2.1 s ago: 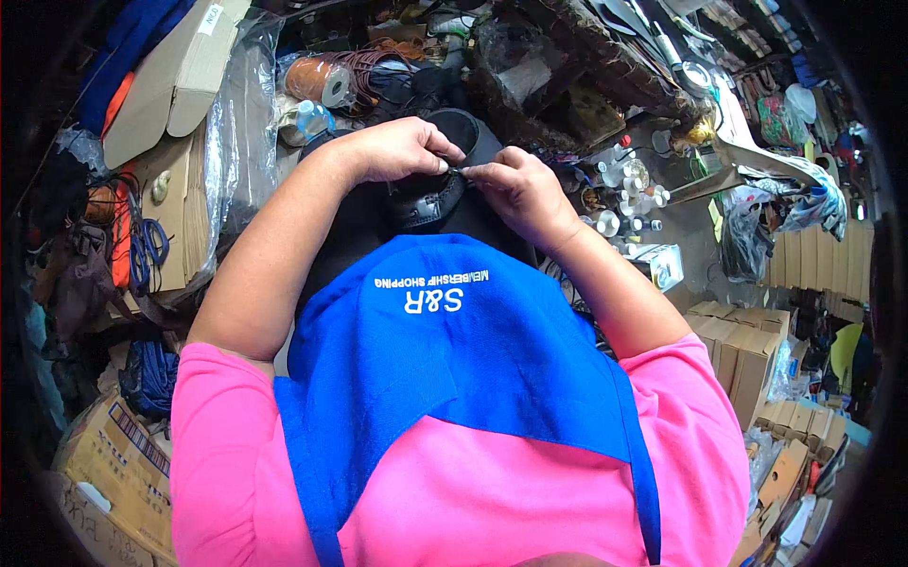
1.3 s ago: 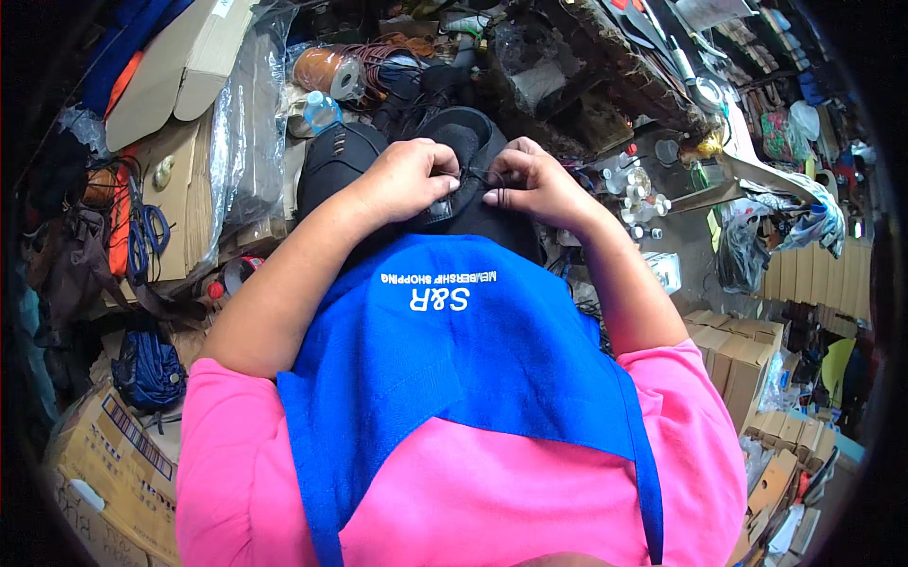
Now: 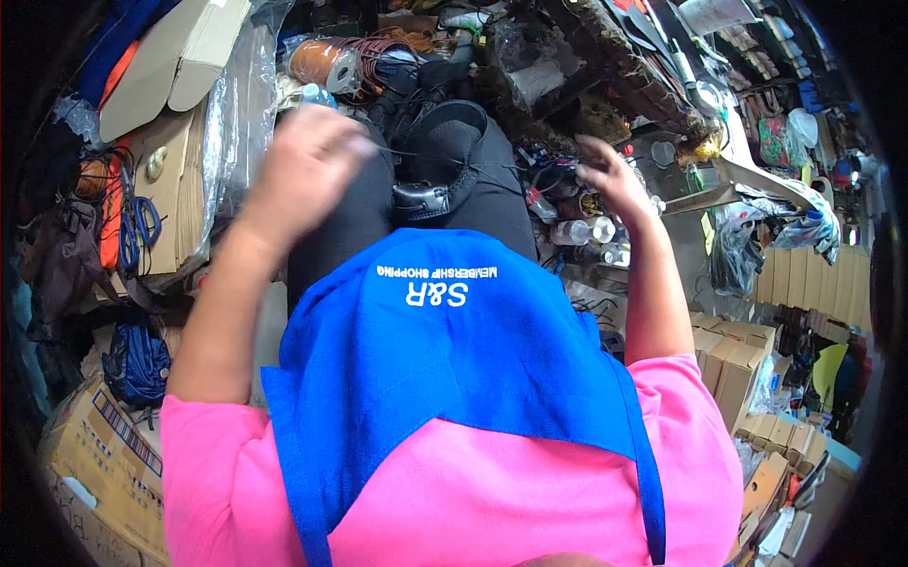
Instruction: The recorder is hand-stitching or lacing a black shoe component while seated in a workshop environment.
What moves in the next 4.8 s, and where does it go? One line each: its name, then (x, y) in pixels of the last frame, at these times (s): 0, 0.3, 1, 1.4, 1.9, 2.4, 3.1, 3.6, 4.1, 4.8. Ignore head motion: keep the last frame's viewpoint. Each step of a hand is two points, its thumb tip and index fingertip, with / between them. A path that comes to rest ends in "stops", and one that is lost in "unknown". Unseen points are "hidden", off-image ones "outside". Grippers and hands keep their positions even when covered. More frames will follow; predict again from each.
steel sewing needle: hidden hidden (484, 165) (478, 159) (474, 155) (477, 157) (471, 160) (472, 158) (457, 161) (456, 157)
black stitching thread: (443, 160) (462, 161) (485, 183) (484, 179) (483, 176) (482, 177) (477, 176) (479, 176) (475, 175) (470, 177)
left hand: (361, 148)/(347, 130) (434, 221)/(434, 183) (460, 149)/(467, 127) (456, 146)/(466, 132) (450, 154)/(470, 141) (447, 159)/(471, 138) (446, 150)/(455, 117) (447, 160)/(460, 122) (419, 137)/(436, 116) (408, 180)/(417, 171)
right hand: (565, 169)/(563, 140) (463, 155)/(481, 125) (511, 174)/(512, 171) (503, 174)/(488, 158) (497, 162)/(483, 150) (493, 160)/(479, 153) (484, 165)/(476, 155) (498, 164)/(482, 158) (489, 172)/(477, 156) (495, 194)/(471, 169)

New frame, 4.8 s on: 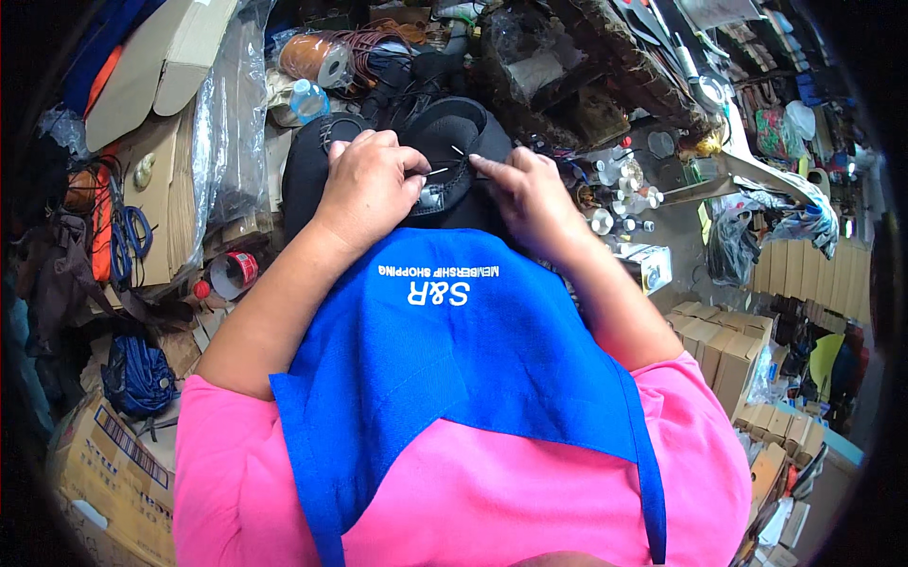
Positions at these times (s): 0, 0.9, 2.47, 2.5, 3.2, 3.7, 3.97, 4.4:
steel sewing needle: (460, 152) (463, 157) (454, 152) (454, 151) (440, 152) hidden hidden hidden
steel sewing needle: (436, 172) (450, 157) (473, 156) (473, 156) (494, 149) (519, 139) (532, 134) (555, 127)
black stitching thread: (474, 173) (480, 171) (471, 162) (471, 162) (471, 154) (479, 157) (452, 158) (444, 165)
left hand: (411, 176)/(420, 167) (430, 163)/(441, 153) (435, 161)/(442, 144) (438, 162)/(444, 147) (429, 155)/(431, 148) (440, 156)/(436, 153) (426, 161)/(428, 155) (266, 175)/(267, 175)
right hand: (499, 190)/(474, 164) (521, 163)/(483, 153) (486, 167)/(476, 147) (484, 166)/(475, 146) (491, 165)/(490, 155) (528, 111)/(529, 100) (483, 164)/(477, 155) (567, 128)/(564, 133)

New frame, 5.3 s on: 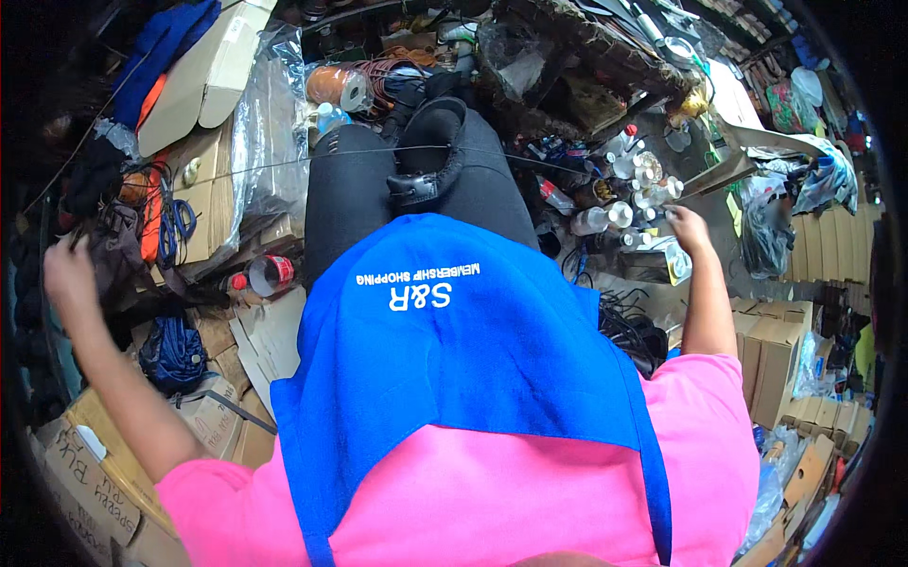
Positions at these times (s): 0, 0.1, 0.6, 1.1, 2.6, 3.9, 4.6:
black leather shoe: (428, 153) (428, 153) (435, 165) (433, 165) (429, 150) (437, 178) (436, 162)
steel sewing needle: (494, 131) (490, 133) (471, 144) (461, 149) hidden hidden (471, 150)
black stitching thread: (434, 146) (446, 148) (472, 154) (466, 157) (439, 143) (470, 162) (478, 166)
left hand: (79, 235)/(70, 226) (176, 172)/(167, 143) (450, 144)/(446, 134) (447, 147)/(449, 146) (321, 88)/(318, 119) (464, 144)/(466, 125) (447, 143)/(463, 139)
right hand: (663, 215)/(661, 207) (621, 207)/(614, 197) (490, 143)/(485, 137) (478, 155)/(472, 146) (564, 115)/(564, 153) (472, 168)/(488, 172) (492, 158)/(482, 148)

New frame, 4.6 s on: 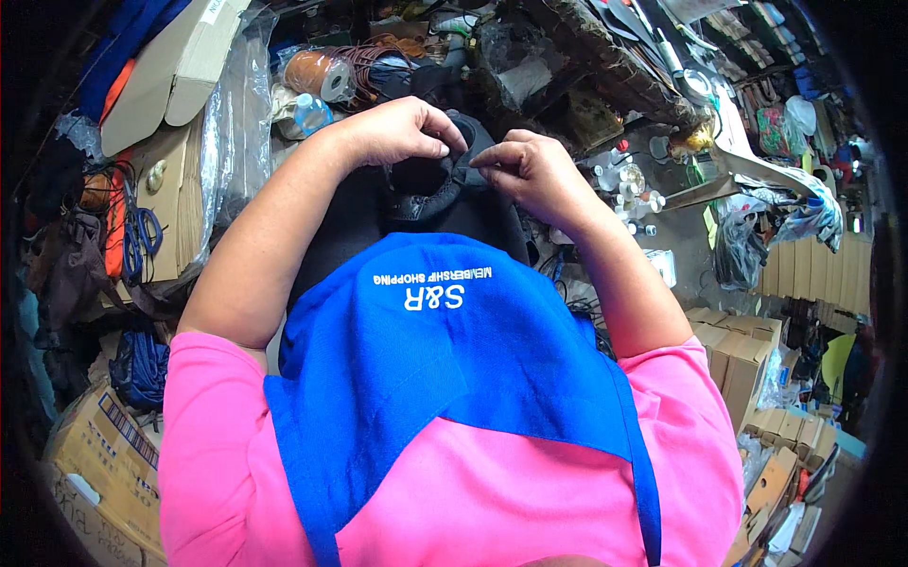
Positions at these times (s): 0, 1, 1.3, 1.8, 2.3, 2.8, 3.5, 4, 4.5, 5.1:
steel sewing needle: hidden hidden hidden hidden (434, 170) (437, 170) (436, 175) (457, 169) (482, 159) (504, 140)
steel sewing needle: (468, 166) (477, 168) (472, 167) (447, 166) (452, 169) (454, 169) (458, 170) (447, 168) (439, 168) (385, 153)
black stitching thread: (475, 184) (479, 185) (477, 184) (464, 183) (464, 182) (467, 181) (470, 178) (460, 178) (462, 173) (455, 158)
left hand: (443, 156)/(459, 151) (449, 168)/(469, 152) (446, 168)/(464, 152) (397, 176)/(421, 152) (417, 179)/(427, 164) (416, 175)/(428, 163) (423, 185)/(436, 168) (442, 174)/(444, 164) (432, 170)/(434, 165) (426, 172)/(424, 166)
right hand: (491, 178)/(481, 165) (491, 174)/(479, 170) (481, 174)/(469, 167) (482, 199)/(463, 173) (493, 187)/(468, 171) (497, 171)/(470, 167) (488, 180)/(471, 163) (464, 172)/(467, 165) (486, 183)/(484, 168) (487, 167)/(477, 157)

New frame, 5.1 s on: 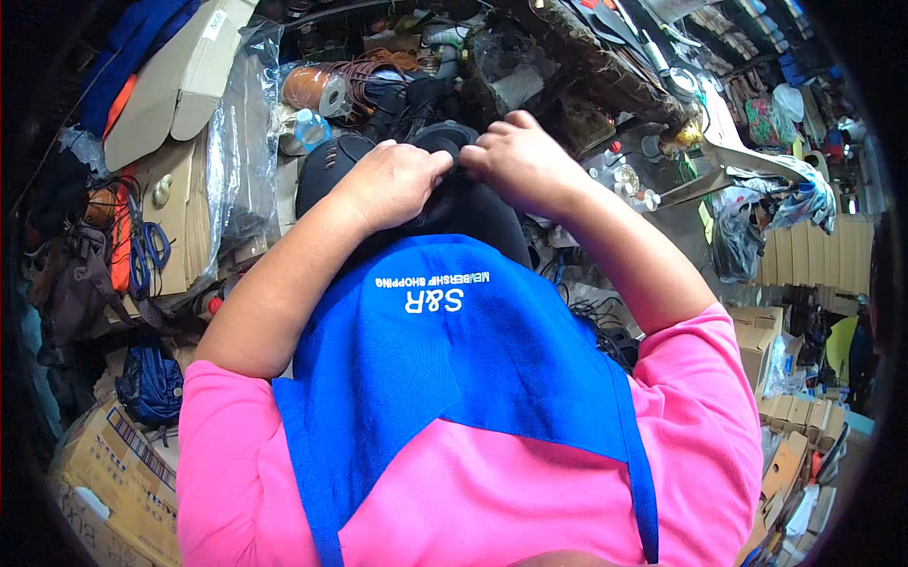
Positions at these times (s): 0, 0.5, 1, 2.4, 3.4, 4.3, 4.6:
black leather shoe: (445, 181) (432, 178) (432, 178) (431, 184) (429, 189) (427, 177) (427, 177)
steel sewing needle: (503, 147) (521, 130) (557, 179) (461, 176) hidden (512, 126) hidden
steel sewing needle: (391, 162) (336, 151) hidden hidden hidden hidden hidden
black stitching thread: (457, 166) (437, 170) (428, 171) (464, 183) (451, 173) (466, 173) (447, 169)
left hand: (430, 180)/(428, 174) (321, 163)/(323, 160) (211, 183)/(206, 175) (453, 170)/(454, 166) (447, 163)/(455, 139) (389, 86)/(395, 128) (344, 95)/(349, 130)
right hand: (488, 173)/(478, 164) (527, 133)/(526, 134) (562, 195)/(558, 179) (478, 180)/(473, 171) (465, 181)/(461, 173) (532, 101)/(516, 115) (547, 145)/(540, 166)

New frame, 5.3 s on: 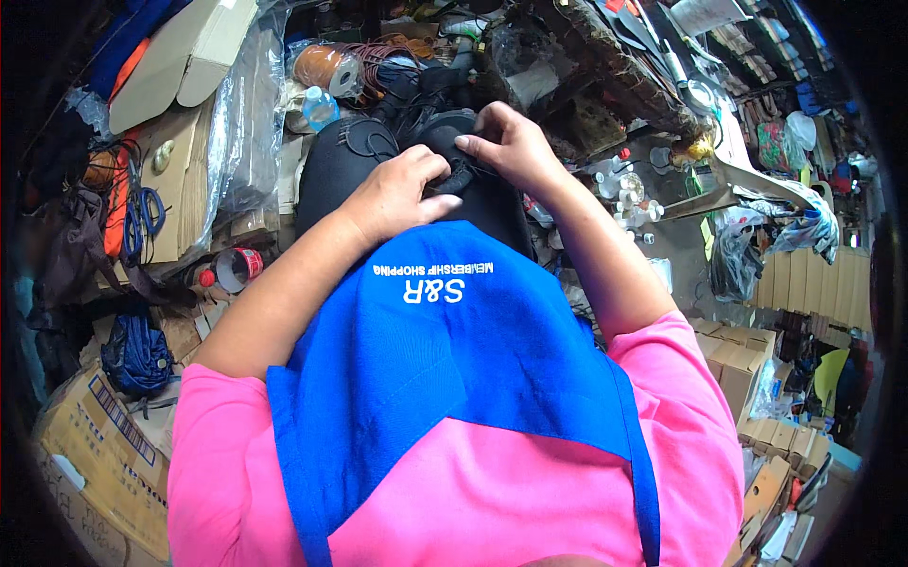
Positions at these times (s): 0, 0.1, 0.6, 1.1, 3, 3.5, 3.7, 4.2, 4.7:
black leather shoe: (447, 159) (446, 158) (444, 167) (434, 168) (427, 161) (432, 160) (438, 159) stops
steel sewing needle: hidden hidden (501, 151) (476, 154) (449, 158) (453, 154) (456, 156) (460, 159) (464, 159)
steel sewing needle: hidden hidden hidden hidden hidden (421, 167) (436, 155) (446, 158) (451, 159)
black stitching thread: (468, 166) (469, 167) (486, 179) (478, 172) (470, 173) (464, 172) (470, 168) stops
left hand: (453, 204)/(444, 182) (454, 199)/(441, 178) (449, 155)/(439, 148) (452, 145)/(460, 137) (428, 138)/(449, 119) (404, 175)/(410, 166) (418, 165)/(433, 152) (418, 162)/(434, 151) (433, 161)/(449, 152)
right hand: (458, 147)/(483, 137) (463, 150)/(487, 144) (518, 167)/(512, 156) (495, 165)/(483, 153) (479, 171)/(470, 157) (485, 191)/(466, 164) (497, 182)/(471, 163) (511, 163)/(476, 155) (492, 169)/(471, 156)

